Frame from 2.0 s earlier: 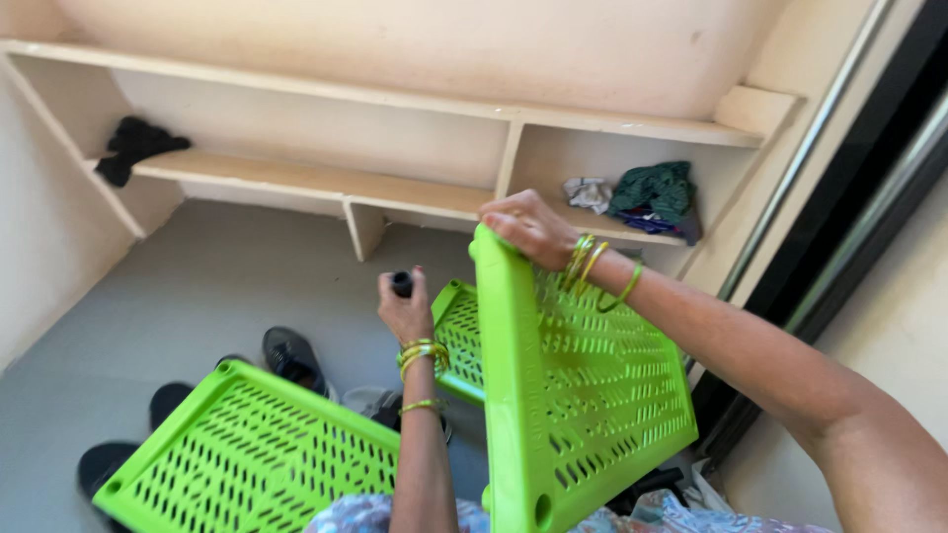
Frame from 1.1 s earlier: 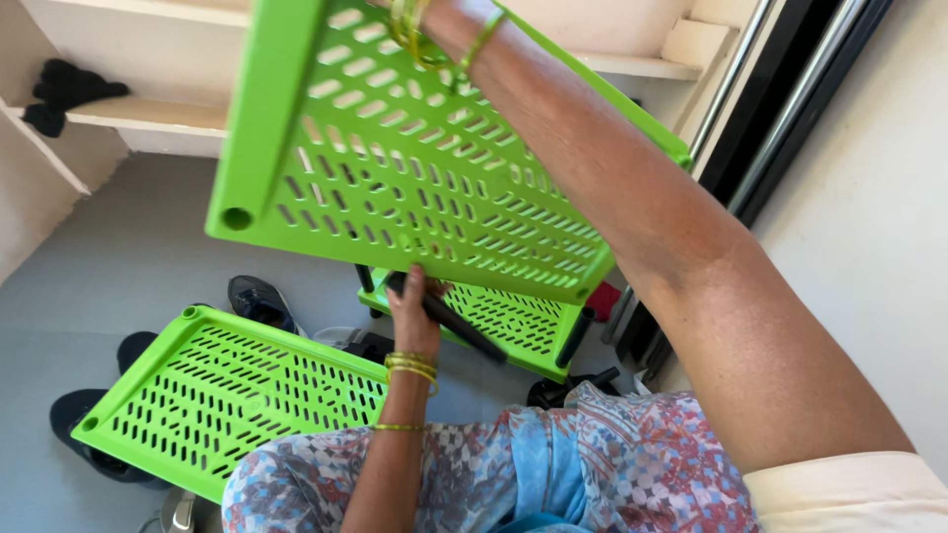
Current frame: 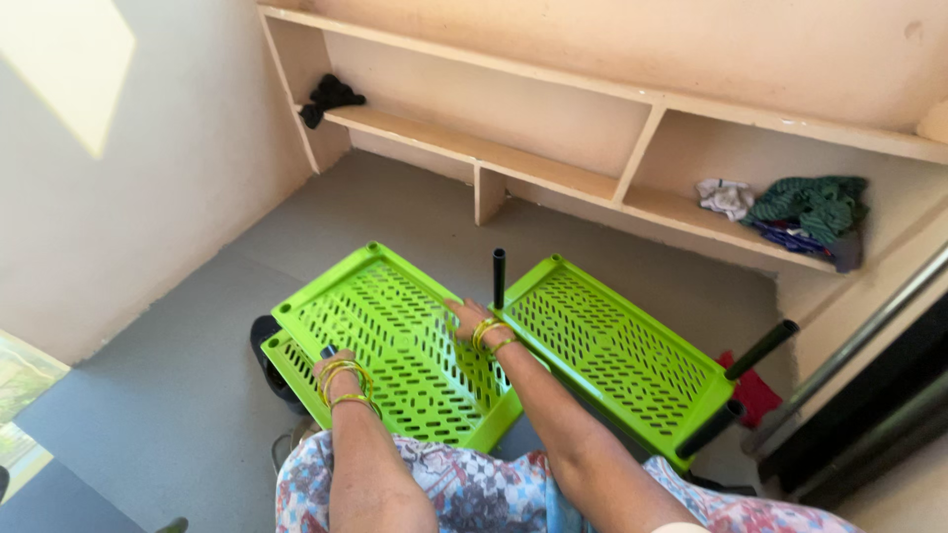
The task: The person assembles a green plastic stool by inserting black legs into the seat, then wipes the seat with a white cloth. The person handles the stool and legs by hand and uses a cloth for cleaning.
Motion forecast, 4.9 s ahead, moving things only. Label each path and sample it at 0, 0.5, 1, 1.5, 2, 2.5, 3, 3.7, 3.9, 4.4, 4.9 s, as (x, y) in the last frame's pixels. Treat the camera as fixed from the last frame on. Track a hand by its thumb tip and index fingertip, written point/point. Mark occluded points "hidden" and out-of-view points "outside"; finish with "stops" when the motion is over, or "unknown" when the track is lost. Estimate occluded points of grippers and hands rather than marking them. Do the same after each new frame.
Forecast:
green perforated plastic tray: (610, 355) (610, 355) (610, 355) (610, 355) (610, 355) (610, 355) (610, 355) (610, 355) (610, 355) (577, 342) (550, 357)
long black plastic tube: (332, 355) (375, 320) (576, 362) (698, 469) hidden hidden hidden hidden hidden hidden hidden
long black plastic tube: (709, 429) (709, 429) (709, 429) (709, 429) (709, 429) (713, 404) (705, 381) (727, 437) (720, 438) hidden hidden
long black plastic tube: (761, 349) (761, 349) (761, 349) (761, 349) (761, 349) (761, 349) (761, 349) (761, 349) (761, 349) (750, 315) (733, 328)
left hand: (349, 354)/(335, 366) (390, 304)/(341, 303) (587, 350)/(547, 331) outside (642, 442)/(632, 410) (667, 455)/(665, 406) (647, 417)/(651, 386) (666, 442)/(660, 387) (675, 436)/(662, 383) (689, 422)/(659, 401) (697, 426)/(680, 371)
right hand: (457, 332)/(443, 297) (433, 337)/(418, 307) (574, 383)/(568, 359) outside/(704, 510) (685, 445)/(694, 428) (677, 403)/(680, 413) (666, 382)/(668, 395) (703, 468)/(719, 455) (689, 484)/(703, 473) (718, 319)/(729, 328) (709, 348)/(714, 357)

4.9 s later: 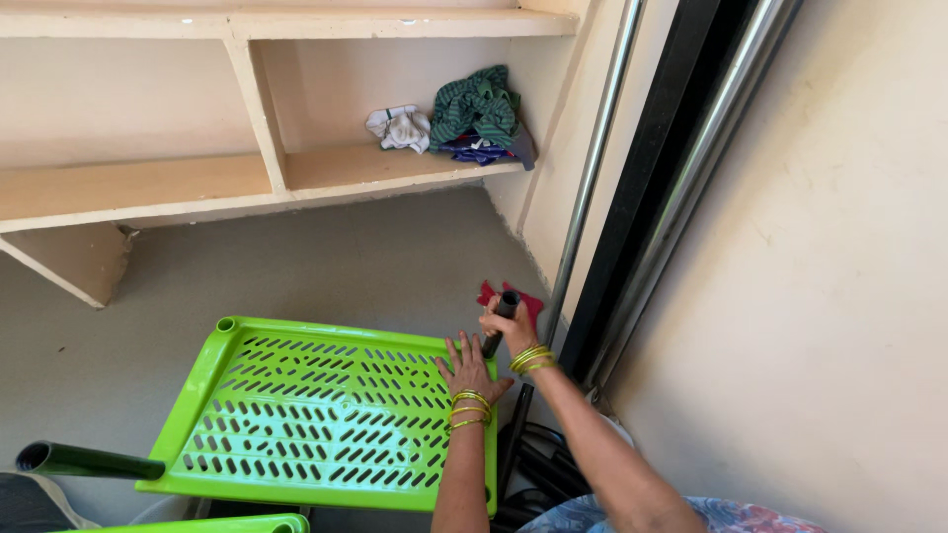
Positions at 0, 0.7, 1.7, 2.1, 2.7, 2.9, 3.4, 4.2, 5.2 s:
green perforated plastic tray: (333, 415) (337, 400) (399, 362) (406, 367) (414, 355) (414, 355) (414, 355) (414, 355) (401, 350)
long black plastic tube: (499, 323) (536, 415) hidden hidden hidden hidden hidden hidden hidden
long black plastic tube: (92, 462) (92, 462) (92, 462) (92, 462) (160, 434) (168, 426) (157, 433) (157, 425) hidden
left hand: (512, 383)/(472, 336) (465, 385)/(421, 348) (470, 416)/(402, 396) (388, 430)/(342, 405) (351, 431)/(305, 411) (357, 430)/(309, 412) (359, 428)/(314, 409) (355, 433)/(303, 407) (360, 438)/(310, 406)
right hand: (484, 311)/(493, 317) (530, 441)/(540, 418) (505, 379)/(534, 337) (462, 376)/(469, 343) (208, 405)/(218, 393) (225, 400)/(228, 395) (213, 407)/(234, 381) (204, 405)/(224, 385) (501, 450)/(488, 427)

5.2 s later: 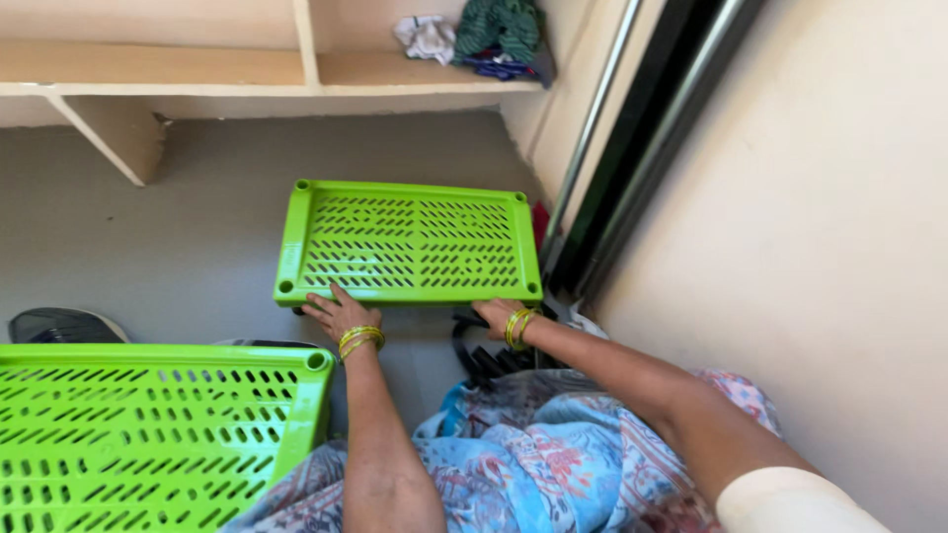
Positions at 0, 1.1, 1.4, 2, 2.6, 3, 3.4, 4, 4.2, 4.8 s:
green perforated plastic tray: (410, 243) (407, 246) (410, 246) (408, 233) (418, 190) (391, 130) (353, 120) (333, 106) (361, 85) (420, 109)
short black plastic foot: hidden hidden hidden (557, 294) (557, 294) (557, 294) (547, 275) (528, 240) (529, 260) (490, 274)
left hand: (372, 313)/(331, 284) (407, 312)/(373, 283) (402, 338)/(370, 309) (405, 337)/(380, 308) (378, 284)/(320, 288) (343, 265)/(347, 258) (345, 265)/(339, 260) (334, 255)/(326, 249) (362, 256)/(353, 251) (385, 263)/(376, 259)
right hand: (490, 330)/(481, 313) (455, 377)/(441, 367) (467, 317)/(438, 284) (455, 280)/(430, 245) (509, 187)/(498, 156) (537, 169)/(525, 142) (528, 256)/(551, 226) (531, 246)/(529, 220) (528, 251)/(524, 275) (505, 291)/(511, 272)

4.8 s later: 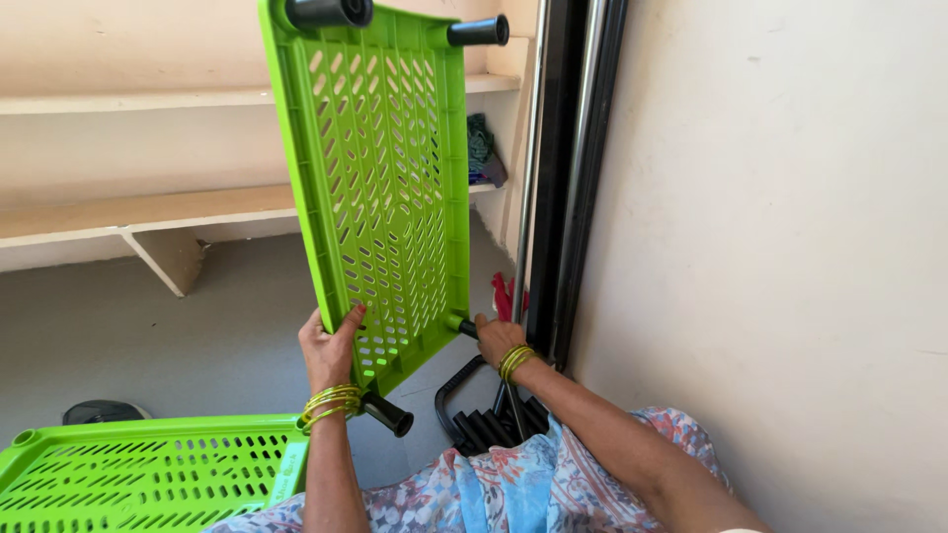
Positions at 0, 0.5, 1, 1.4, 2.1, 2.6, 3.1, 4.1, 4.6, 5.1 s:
green perforated plastic tray: (382, 200) (372, 197) (378, 198) (384, 201) (364, 211) (363, 211) (345, 251) (339, 258) (333, 265) (325, 263)
short black plastic foot: (470, 329) (470, 314) (478, 313) (489, 318) hidden hidden hidden hidden hidden hidden
short black plastic foot: (387, 413) (387, 413) (387, 413) (387, 413) (387, 413) (414, 380) (412, 394) (414, 390) (408, 384) (411, 374)
left hand: (360, 308)/(355, 307) (357, 303)/(352, 300) (362, 305)/(356, 302) (365, 308)/(359, 306) (363, 294)/(357, 291) (372, 300)/(365, 301) (370, 323)/(367, 324) (365, 322)/(362, 321) (357, 321)/(354, 320) (352, 321)/(350, 322)
right hand: (479, 340)/(484, 324) (474, 324)/(473, 305) (481, 321)/(481, 304) (485, 328)/(485, 310) (521, 394)/(519, 381) (420, 363)/(421, 385) (440, 402)/(433, 391) (427, 388)/(435, 389) (433, 399)/(416, 371) (432, 398)/(419, 365)

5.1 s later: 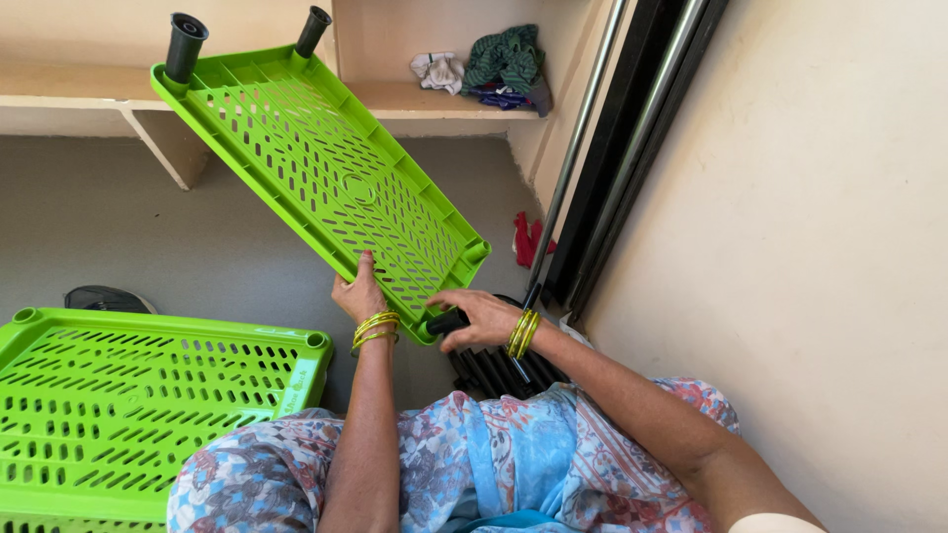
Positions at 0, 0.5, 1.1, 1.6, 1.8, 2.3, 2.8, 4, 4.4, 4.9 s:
green perforated plastic tray: (341, 185) (325, 189) (348, 194) (355, 179) (325, 192) (399, 226) (389, 249) (385, 229) (385, 237) (402, 251)
short black plastic foot: (447, 321) (479, 303) hidden hidden hidden hidden hidden hidden hidden hidden
short black plastic foot: (184, 47) (184, 47) (184, 47) (184, 47) (184, 47) (184, 47) (354, 173) hidden hidden hidden
short black plastic foot: (313, 31) (313, 31) (313, 31) (313, 31) (313, 31) (313, 31) (313, 31) (313, 31) (313, 31) (507, 172)
left hand: (365, 252)/(362, 252) (355, 252)/(350, 251) (371, 262)/(366, 260) (282, 194)/(273, 198) (252, 171)/(243, 168) (370, 221)/(361, 209) (368, 195)/(340, 182) (350, 196)/(333, 185) (334, 206)/(322, 191) (350, 217)/(340, 201)
right hand: (446, 342)/(434, 306) (487, 315)/(481, 296) (501, 258)/(480, 268) (479, 268)/(477, 258) (451, 289)/(459, 272) (411, 123)/(395, 136) (376, 184)/(368, 170) (491, 343)/(489, 332) (506, 204)/(484, 217) (495, 185)/(500, 184)

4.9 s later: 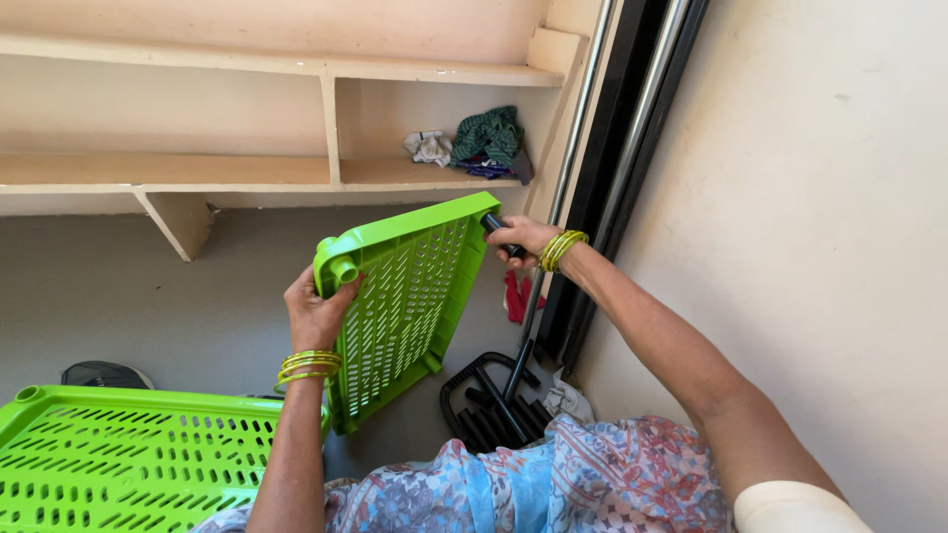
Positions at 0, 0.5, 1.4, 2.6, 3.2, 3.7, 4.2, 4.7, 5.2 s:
green perforated plastic tray: (404, 306) (405, 303) (401, 298) (388, 276) (381, 265) (418, 273) (434, 319) (426, 310) (414, 322)
short black plastic foot: (504, 237) (484, 214) (496, 226) hidden hidden hidden hidden hidden hidden
white cloth: (567, 401) (567, 401) (567, 401) (567, 401) (567, 401) (567, 401) (588, 433) (582, 306) (429, 226)
left hand: (356, 277)/(346, 261) (360, 274)/(348, 257) (355, 274)/(344, 259) (345, 263)/(334, 260) (317, 267)/(324, 260) (372, 298)/(351, 286) (390, 300)/(382, 291) (381, 297)/(376, 286) (366, 306)/(362, 295)
right hand: (490, 242)/(495, 241) (491, 224)/(497, 210) (488, 213)/(492, 223) (491, 406)/(481, 383) (477, 298)/(466, 265) (513, 446)/(508, 434) (574, 424)/(578, 416) (592, 306)/(595, 276) (440, 233)/(417, 220)

